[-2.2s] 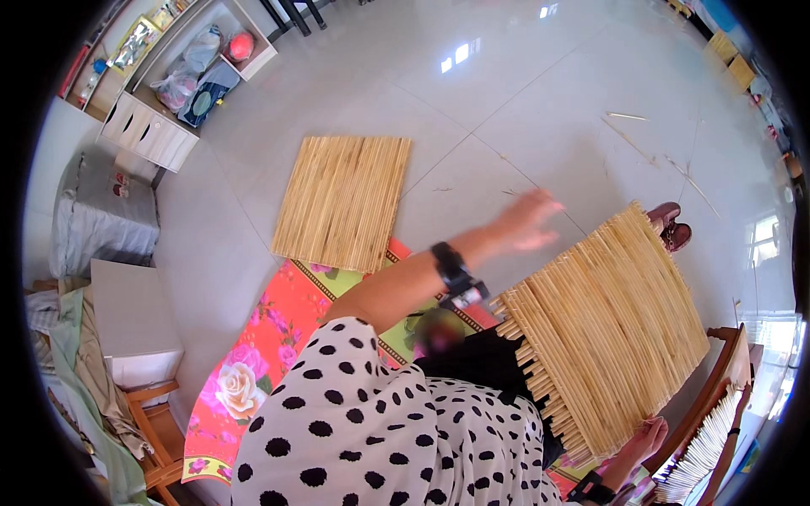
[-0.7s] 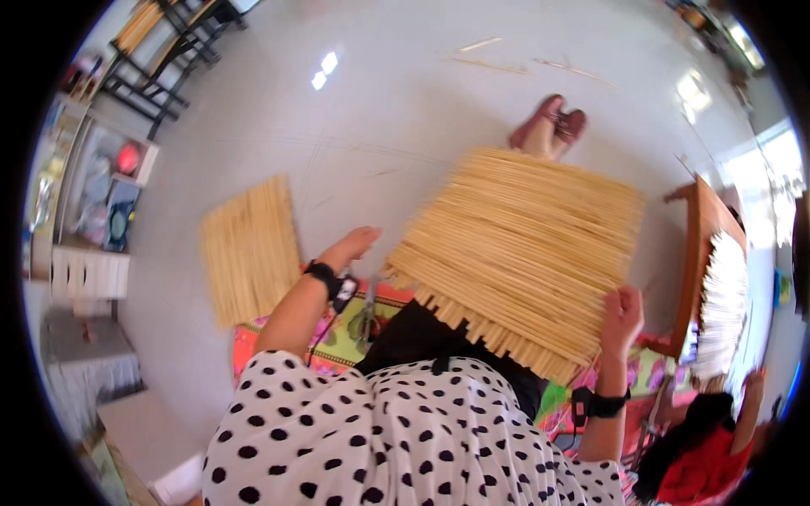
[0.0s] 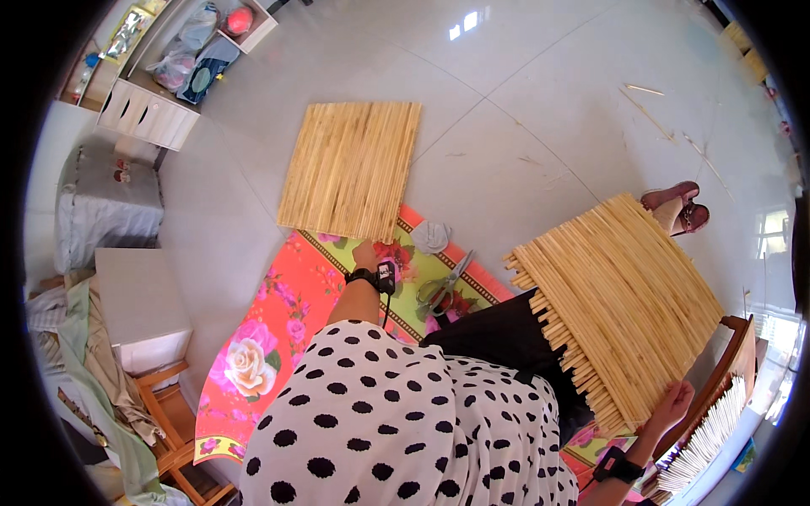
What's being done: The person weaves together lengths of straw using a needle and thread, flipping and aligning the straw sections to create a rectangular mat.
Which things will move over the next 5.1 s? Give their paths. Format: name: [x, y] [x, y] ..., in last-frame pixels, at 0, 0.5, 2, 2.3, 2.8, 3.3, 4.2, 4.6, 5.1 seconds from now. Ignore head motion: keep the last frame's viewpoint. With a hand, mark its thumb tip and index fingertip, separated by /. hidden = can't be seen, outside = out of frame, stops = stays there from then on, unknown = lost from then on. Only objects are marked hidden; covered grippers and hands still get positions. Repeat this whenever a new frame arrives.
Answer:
straw mat with trimmed edges: [351, 170] [348, 166] [703, 198] [705, 316] [653, 348] [658, 339] [696, 362] [696, 342] [672, 224]
straw mat with ragged edges: [615, 304] [620, 308] [627, 336] [704, 343] [704, 343] [704, 343] hidden hidden [596, 382]
left hand: [369, 238]/[367, 241] [374, 219]/[380, 219] [536, 255]/[554, 217] [494, 302]/[524, 267] [475, 320]/[473, 314] [661, 215]/[655, 204] [736, 247]/[708, 225] [744, 225]/[717, 197] [716, 87]/[688, 86]
right hand: [679, 384]/[677, 385] [684, 384]/[683, 384] [649, 390]/[650, 392] [636, 403]/[645, 401] [600, 396]/[613, 389] [594, 408]/[606, 403] [593, 411]/[605, 405] [601, 399]/[613, 392] [639, 385]/[643, 383]

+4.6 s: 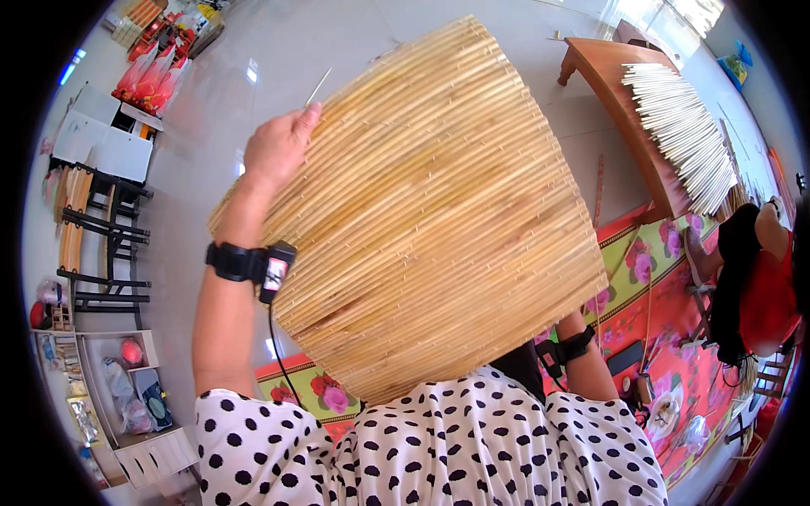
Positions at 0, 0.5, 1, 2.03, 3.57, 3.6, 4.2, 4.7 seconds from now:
straw mat with trimmed edges: [418, 215] [348, 174] [300, 132] [308, 174] [398, 235] [397, 233] [392, 235] [365, 232]
straw mat with ragged edges: hidden [489, 295] [473, 271] [476, 270] [510, 173] [510, 170] [510, 163] [500, 183]
left hand: [321, 110]/[306, 133] [199, 133]/[213, 147] [161, 195]/[184, 194] [189, 247]/[211, 232] [265, 252]/[287, 252] [266, 252]/[288, 253] [269, 261]/[288, 260] [249, 280]/[269, 273]
right hand: [535, 281]/[540, 262] [526, 244]/[528, 239] [526, 243]/[528, 245] stops

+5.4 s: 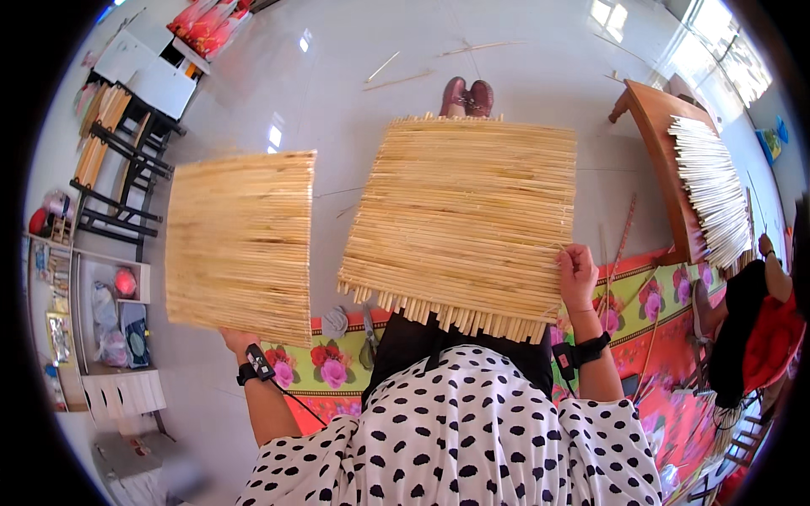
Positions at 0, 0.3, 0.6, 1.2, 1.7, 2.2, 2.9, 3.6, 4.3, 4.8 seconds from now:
straw mat with trimmed edges: [240, 243] [239, 321] [261, 368] [272, 347] [331, 339] stops
straw mat with ragged edges: [466, 221] [463, 220] [464, 222] [465, 222] [466, 222] [467, 217] [456, 181] [444, 177] [444, 187] [454, 198]
left hand: [223, 316]/[229, 310] [266, 375]/[262, 376] [279, 391]/[276, 396] [265, 365]/[264, 374] [291, 223]/[295, 232] [350, 209]/[362, 221] [291, 215]/[307, 219] [275, 229]/[293, 226] [278, 225]/[296, 226] [285, 219]/[299, 226]

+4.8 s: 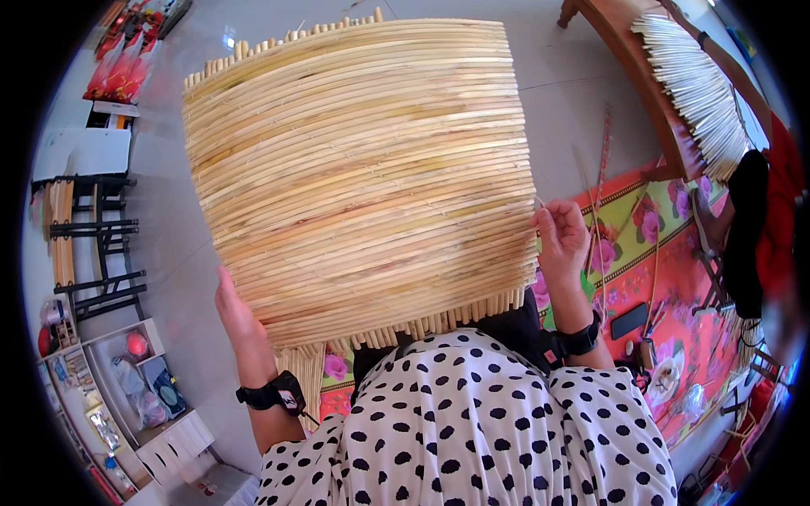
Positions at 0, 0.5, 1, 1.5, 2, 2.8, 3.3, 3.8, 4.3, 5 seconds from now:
straw mat with ragged edges: [370, 183] [371, 186] [368, 186] [371, 177] [379, 167] [384, 150] [386, 179] [408, 187] [430, 201] [419, 189]
left hand: [215, 268]/[236, 261] [222, 262]/[244, 253] [228, 259]/[248, 250] [229, 255]/[249, 245] [231, 254]/[250, 243] [228, 256]/[244, 239] [241, 240]/[258, 232] [268, 222]/[291, 224] [298, 235]/[319, 237] [285, 236]/[304, 236]
right hand: [541, 211]/[545, 209] [538, 226]/[541, 225] [503, 200]/[510, 177] [508, 153]/[510, 138] [546, 148]/[542, 145] [591, 176]/[585, 168] [544, 202]/[520, 209] [545, 226]/[530, 219] [537, 279]/[569, 237] [575, 255]/[578, 257]

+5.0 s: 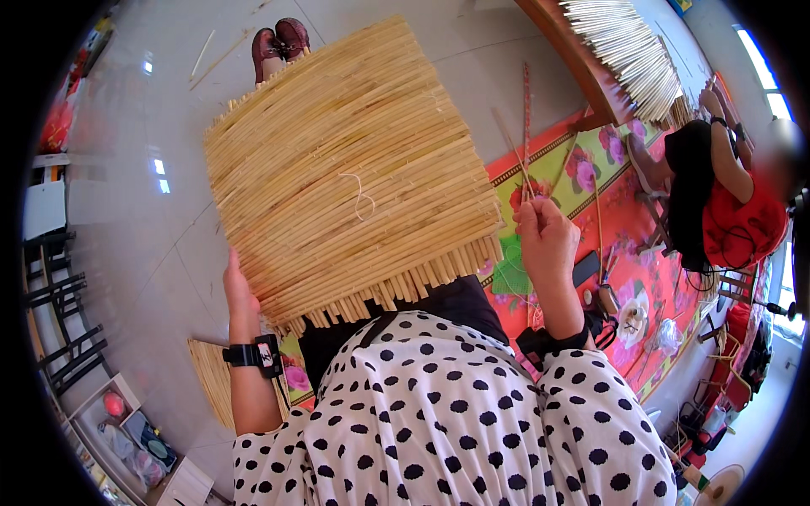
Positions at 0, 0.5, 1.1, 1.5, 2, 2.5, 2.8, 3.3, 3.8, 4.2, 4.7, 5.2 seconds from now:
short piece of white thread: [361, 196] [361, 196] [361, 196] [361, 196] [340, 199] [345, 206] [314, 212] [307, 230] [408, 217] [333, 192] [252, 169] hidden
metal sewing needle: hidden hidden hidden hidden hidden hidden hidden hidden [426, 222] [408, 217] [389, 232] [397, 228]
left hand: [230, 246]/[249, 243] [229, 247]/[246, 245] [245, 251]/[258, 250] [292, 229]/[273, 206] [372, 215]/[363, 209] [355, 207]/[352, 209] [326, 207]/[330, 208] [331, 219]/[336, 220] [408, 223]/[407, 221] [324, 186]/[329, 193] [236, 188]/[246, 182] [162, 252]/[145, 246]
right hand: [525, 206]/[528, 207] [513, 212]/[518, 211] [497, 217]/[499, 224] [504, 213]/[506, 218] [513, 205]/[526, 179] [405, 227]/[399, 207] [420, 230]/[413, 213] [425, 233]/[418, 207] [425, 232]/[418, 228] [421, 229]/[416, 227] [417, 240]/[407, 231] [419, 240]/[416, 234]

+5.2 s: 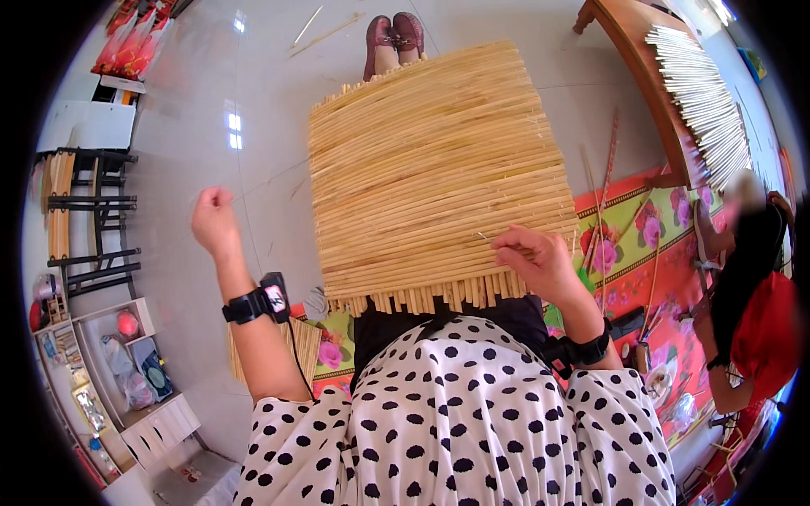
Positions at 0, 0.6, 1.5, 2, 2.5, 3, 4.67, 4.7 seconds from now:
straw mat with ragged edges: [437, 177] [437, 177] [427, 183] [432, 182] [434, 180] [437, 176] [410, 133] [412, 135]
metal sewing needle: [483, 237] [490, 253] hidden hidden hidden hidden hidden hidden
left hand: [235, 198]/[217, 189] [475, 259]/[479, 251] [284, 314]/[284, 315] [333, 313]/[333, 314] [343, 303]/[345, 306] [318, 251]/[331, 252] [319, 282]/[317, 242] [318, 281]/[316, 242]
right hand: [502, 253]/[499, 246] [499, 255]/[499, 249] [523, 240]/[522, 242] [527, 237]/[527, 240] [527, 237]/[527, 240] [527, 241]/[524, 238] [536, 233]/[526, 213] [535, 234]/[525, 211]

